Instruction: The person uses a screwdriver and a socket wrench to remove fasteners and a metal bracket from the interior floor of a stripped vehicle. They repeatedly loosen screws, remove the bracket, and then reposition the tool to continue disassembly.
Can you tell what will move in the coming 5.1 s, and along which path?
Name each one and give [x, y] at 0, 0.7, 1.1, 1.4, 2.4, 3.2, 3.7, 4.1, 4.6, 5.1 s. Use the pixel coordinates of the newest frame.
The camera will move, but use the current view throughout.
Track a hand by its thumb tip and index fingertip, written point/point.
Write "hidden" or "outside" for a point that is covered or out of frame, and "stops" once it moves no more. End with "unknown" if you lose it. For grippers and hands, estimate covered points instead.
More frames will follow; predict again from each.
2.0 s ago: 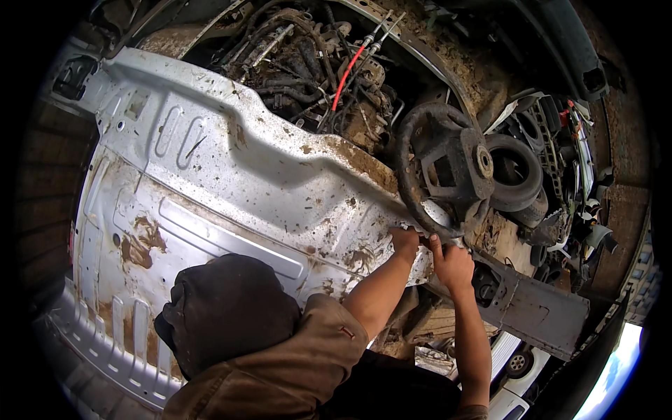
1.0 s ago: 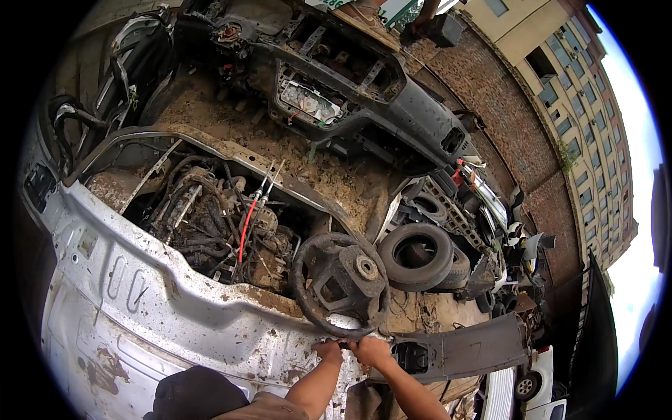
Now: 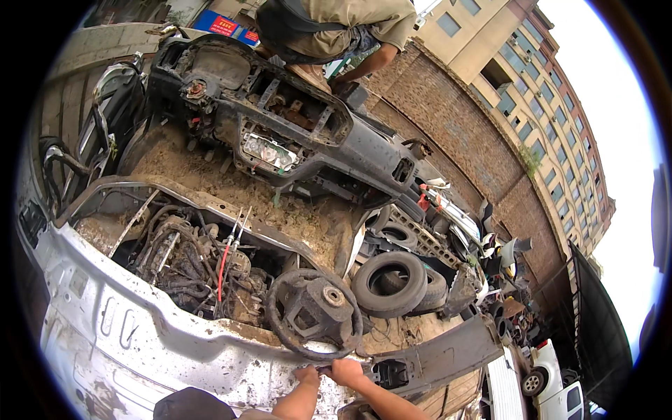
left hand: [310, 359]/[309, 361] [321, 366]/[321, 369] [308, 363]/[304, 364] [308, 362]/[299, 366] [312, 364]/[305, 371] [320, 361]/[313, 361] [314, 364]/[308, 356] [315, 368]/[311, 361] [320, 363]/[317, 358] [309, 363]/[311, 363]
right hand: [325, 370]/[336, 368] [335, 373]/[346, 375] [308, 369]/[332, 370] [325, 366]/[337, 368] [331, 367]/[327, 359] [322, 367]/[329, 355] [332, 363]/[322, 358] [327, 366]/[330, 359] [330, 367]/[327, 364] [332, 369]/[337, 360]

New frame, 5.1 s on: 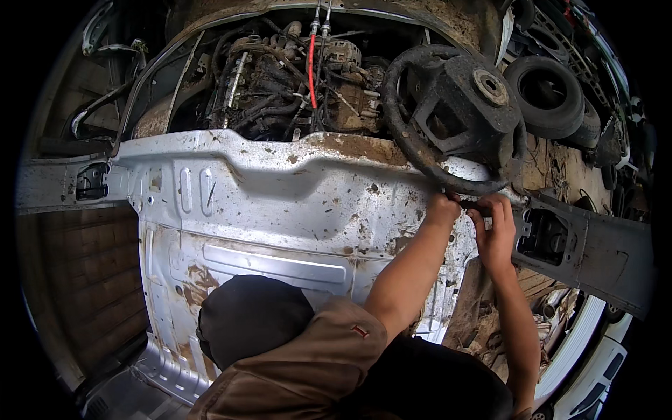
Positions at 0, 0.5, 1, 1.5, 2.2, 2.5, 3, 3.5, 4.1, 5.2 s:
red and black screwdriver: [463, 203] [447, 202] [445, 207] [438, 207] [451, 210] hidden hidden hidden [492, 282] [480, 224]
left hand: [444, 183]/[446, 184] [431, 178]/[440, 176] [421, 192]/[428, 195] [431, 193]/[442, 187] [429, 183]/[439, 178] [431, 181]/[440, 176] [431, 180]/[439, 175] [435, 195]/[443, 193] [497, 278]/[494, 288] [466, 210]/[473, 207]
right hand: [472, 213]/[483, 201] [468, 217]/[464, 206] [461, 219]/[467, 206] [461, 212]/[464, 198] [465, 204]/[466, 198] [449, 196]/[442, 207] [448, 193]/[442, 218] [463, 198]/[441, 222] [474, 239]/[466, 250] [531, 251]/[498, 242]

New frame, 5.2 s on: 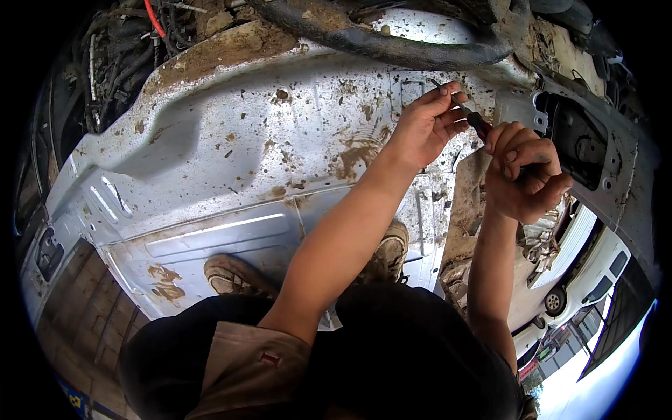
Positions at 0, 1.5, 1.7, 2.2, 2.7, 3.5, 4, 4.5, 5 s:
red and black screwdriver: [474, 119] [484, 85] [487, 96] [479, 89] [476, 87] [474, 90] [467, 87] [486, 99] [484, 89]
left hand: [446, 93]/[456, 87] [450, 75]/[451, 78] [449, 79]/[450, 80] [446, 80]/[452, 76] [445, 79]/[450, 74] [443, 83]/[446, 75] [455, 84]/[457, 83] [465, 85]/[484, 87] [459, 84]/[476, 74]
right hand: [575, 191]/[514, 161] [561, 94]/[546, 79] [567, 109]/[547, 125] [563, 83]/[541, 124] [563, 90]/[528, 101] [556, 106]/[528, 99] [554, 109]/[527, 81] [539, 106]/[515, 94] [508, 97]/[501, 71]

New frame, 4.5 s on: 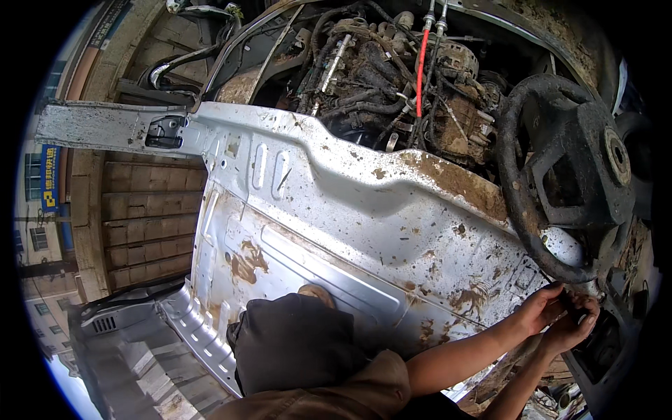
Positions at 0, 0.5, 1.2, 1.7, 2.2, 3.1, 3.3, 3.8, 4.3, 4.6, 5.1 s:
left hand: [558, 286]/[568, 291] [556, 283]/[569, 280] [559, 276]/[566, 276] [557, 281]/[565, 281] [555, 272]/[559, 272] [556, 271]/[544, 263] [557, 269]/[553, 266] [557, 268]/[559, 269] stops
right hand: [590, 316]/[582, 304] [577, 306]/[582, 287] [593, 311]/[569, 325] [573, 319]/[579, 314] [574, 298]/[585, 308] [578, 312]/[584, 310] [577, 315]/[580, 308] [574, 311]/[578, 324] [567, 319]/[580, 303] [575, 317]/[578, 308] [568, 316]/[583, 314]

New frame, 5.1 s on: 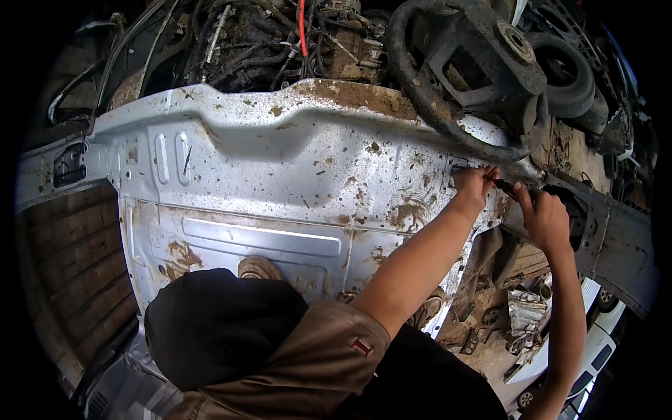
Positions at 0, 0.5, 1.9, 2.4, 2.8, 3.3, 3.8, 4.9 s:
left hand: [485, 165]/[487, 163] [484, 165]/[484, 164] [475, 161]/[484, 161] [468, 162]/[481, 159] [468, 165]/[475, 161] [469, 162]/[476, 159] stops
right hand: [517, 195]/[531, 191] [514, 202]/[526, 190] [522, 195]/[520, 182] [523, 193]/[527, 182] [518, 188]/[536, 194] [528, 193]/[525, 177] [521, 190]/[523, 179] [519, 180]/[518, 169]

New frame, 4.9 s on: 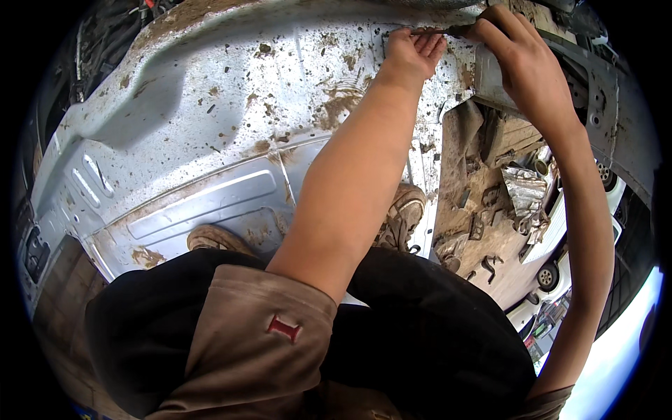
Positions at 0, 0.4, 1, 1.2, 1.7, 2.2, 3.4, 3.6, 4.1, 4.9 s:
red and black screwdriver: [456, 31] [454, 31] [442, 109] [385, 138] [334, 154] [334, 156] [427, 212] [428, 208] [430, 198] [393, 136]
small square metal cover plate: [390, 43] [390, 43] [390, 43] [390, 43] [390, 43] [390, 52] [484, 144] [491, 144] [492, 152] [487, 187]
left hand: [400, 30]/[417, 28] [407, 30]/[422, 26] [380, 64]/[386, 63] [355, 62]/[362, 69] [322, 57]/[329, 62] [324, 61]/[333, 67] [493, 140]/[489, 153] [493, 146]/[489, 162] [455, 123]/[453, 132] [442, 92]/[410, 73]
right hand: [478, 24]/[470, 9] [467, 46]/[481, 34] [479, 144]/[473, 123] [422, 78]/[437, 68] [366, 51]/[424, 48] [380, 60]/[420, 52] [479, 162]/[473, 157] [487, 161]/[480, 157] [496, 162]/[492, 162] [497, 196]/[494, 196]

